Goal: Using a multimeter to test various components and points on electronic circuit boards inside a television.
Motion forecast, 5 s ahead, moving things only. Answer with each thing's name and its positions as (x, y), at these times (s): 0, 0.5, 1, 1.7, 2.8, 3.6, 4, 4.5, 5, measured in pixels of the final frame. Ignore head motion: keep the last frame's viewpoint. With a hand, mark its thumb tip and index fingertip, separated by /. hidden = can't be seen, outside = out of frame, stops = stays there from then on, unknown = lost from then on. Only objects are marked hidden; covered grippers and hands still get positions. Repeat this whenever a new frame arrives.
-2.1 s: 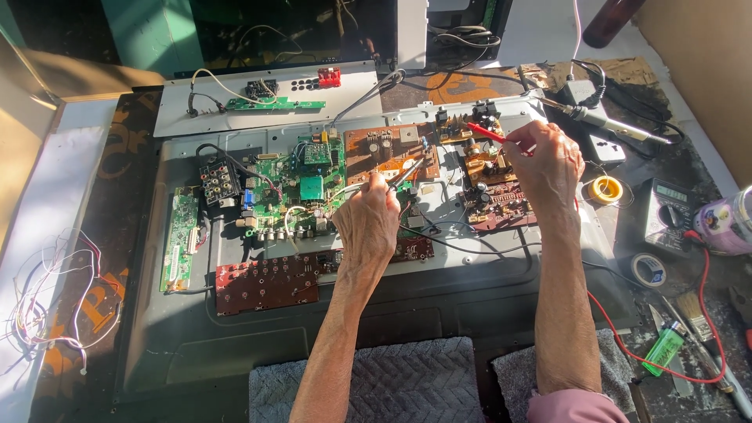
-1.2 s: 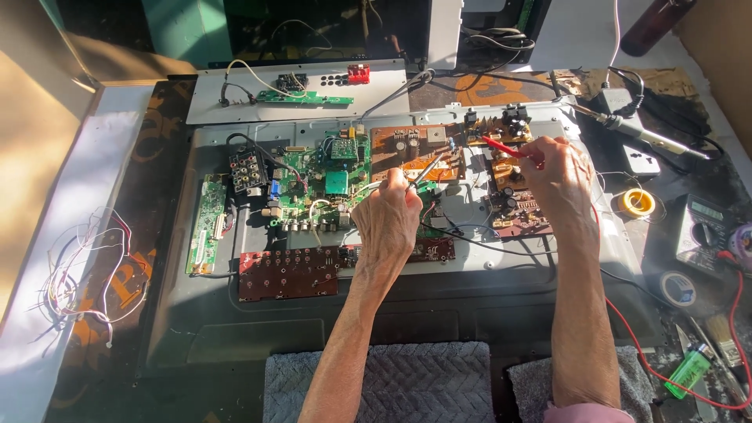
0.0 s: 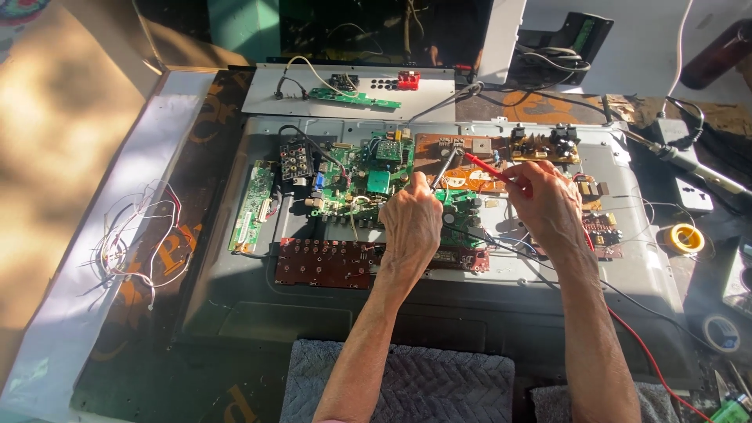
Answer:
red multimeter probe: (493, 172) (492, 166) (488, 179) (481, 200) (475, 201) (480, 200) (477, 200) (478, 198) (471, 192)
black multimeter probe: (442, 173) (436, 172) (430, 175) (426, 208) (423, 204) (416, 205) (416, 204) (406, 197) (398, 185)
left hand: (426, 196)/(424, 190) (424, 197)/(419, 189) (420, 200)/(412, 198) (406, 227)/(402, 225) (401, 230)/(405, 222) (391, 230)/(396, 220) (394, 230)/(398, 221) (392, 222)/(390, 216) (388, 213)/(384, 202)
right hand: (502, 189)/(503, 181) (511, 184)/(510, 177) (509, 193)/(506, 185) (499, 211)/(494, 205) (495, 213)/(491, 211) (499, 214)/(494, 209) (500, 212)/(494, 205) (499, 211)/(493, 205) (492, 207)/(488, 202)

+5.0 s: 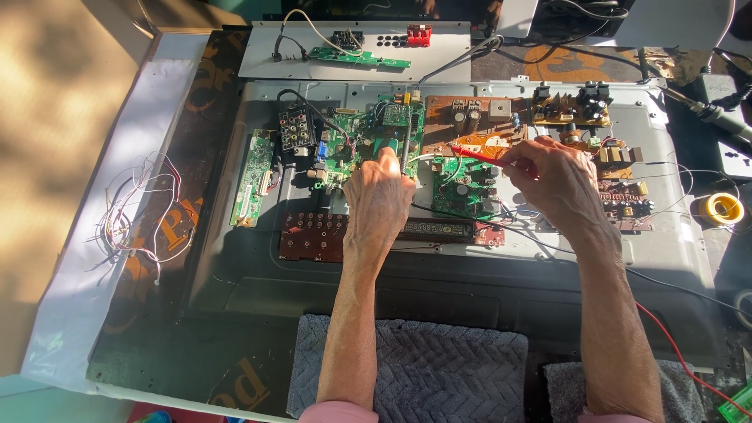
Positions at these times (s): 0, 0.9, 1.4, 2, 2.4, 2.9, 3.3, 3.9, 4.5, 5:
red multimeter probe: (486, 159) (450, 129) (436, 129) (434, 128) (428, 130) (428, 128) (435, 125) (433, 126) (428, 128) (430, 131)
black multimeter probe: (405, 153) (396, 137) (396, 133) (388, 132) (390, 131) (391, 126) (391, 130) (389, 130) stops
left hand: (395, 183)/(390, 171) (393, 168)/(385, 154) (394, 166)/(384, 151) (386, 155)/(383, 128) (385, 156)/(387, 129) (385, 155)/(392, 141) (387, 157)/(392, 145) (385, 157)/(390, 146) stops
right hand: (509, 175)/(505, 169) (462, 143)/(465, 137) (448, 141)/(446, 133) stops

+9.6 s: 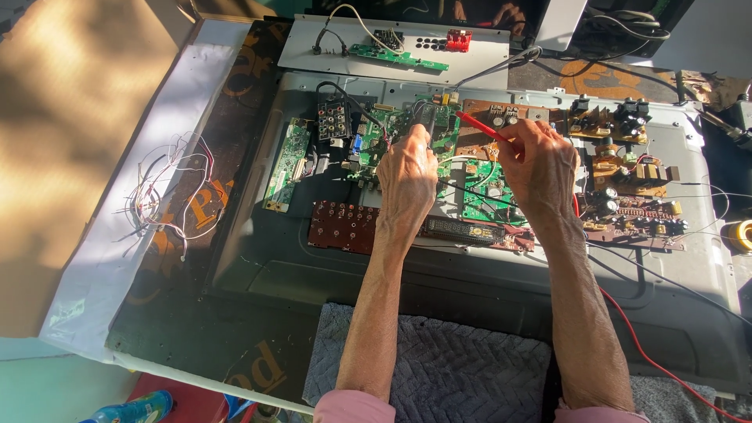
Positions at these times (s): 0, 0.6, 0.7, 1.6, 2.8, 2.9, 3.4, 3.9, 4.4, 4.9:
red multimeter probe: (486, 130) (480, 134) (479, 134) (475, 143) (466, 167) (465, 165) (460, 169) (478, 170) (476, 174) (471, 176)
black multimeter probe: (430, 126) (432, 128) (432, 128) (420, 136) (415, 152) stops
left hand: (427, 150)/(432, 144) (427, 151)/(432, 145) (427, 151)/(432, 146) (416, 157)/(419, 150) (403, 165)/(410, 171) stops
right hand: (500, 141)/(503, 136) (492, 142)/(494, 138) (490, 146)/(492, 141) (494, 153)/(495, 145) (490, 172)/(486, 167) (489, 172)/(486, 167) (483, 174)/(482, 171) (500, 173)/(498, 170) (501, 176)/(499, 173) (497, 177)/(494, 177)

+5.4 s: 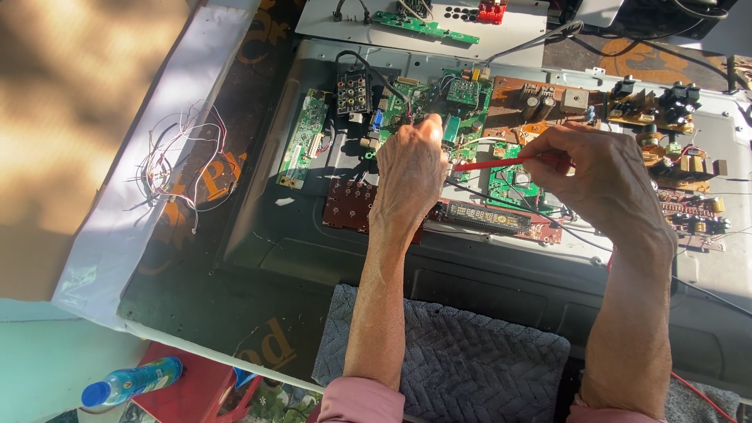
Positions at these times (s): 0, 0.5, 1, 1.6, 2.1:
red multimeter probe: (496, 163) (501, 146) (478, 146) (490, 131) (552, 57)
black multimeter probe: (444, 133) (441, 126) (426, 128) (419, 113) (509, 66)
left hand: (422, 146)/(432, 147) (414, 144)/(428, 149) (409, 142)/(415, 141) (428, 132)/(433, 123) (489, 111)/(492, 98)
right hand: (525, 166)/(524, 163) (528, 152)/(526, 148) (498, 150)/(499, 146) (514, 137)/(515, 131) (571, 103)/(570, 74)

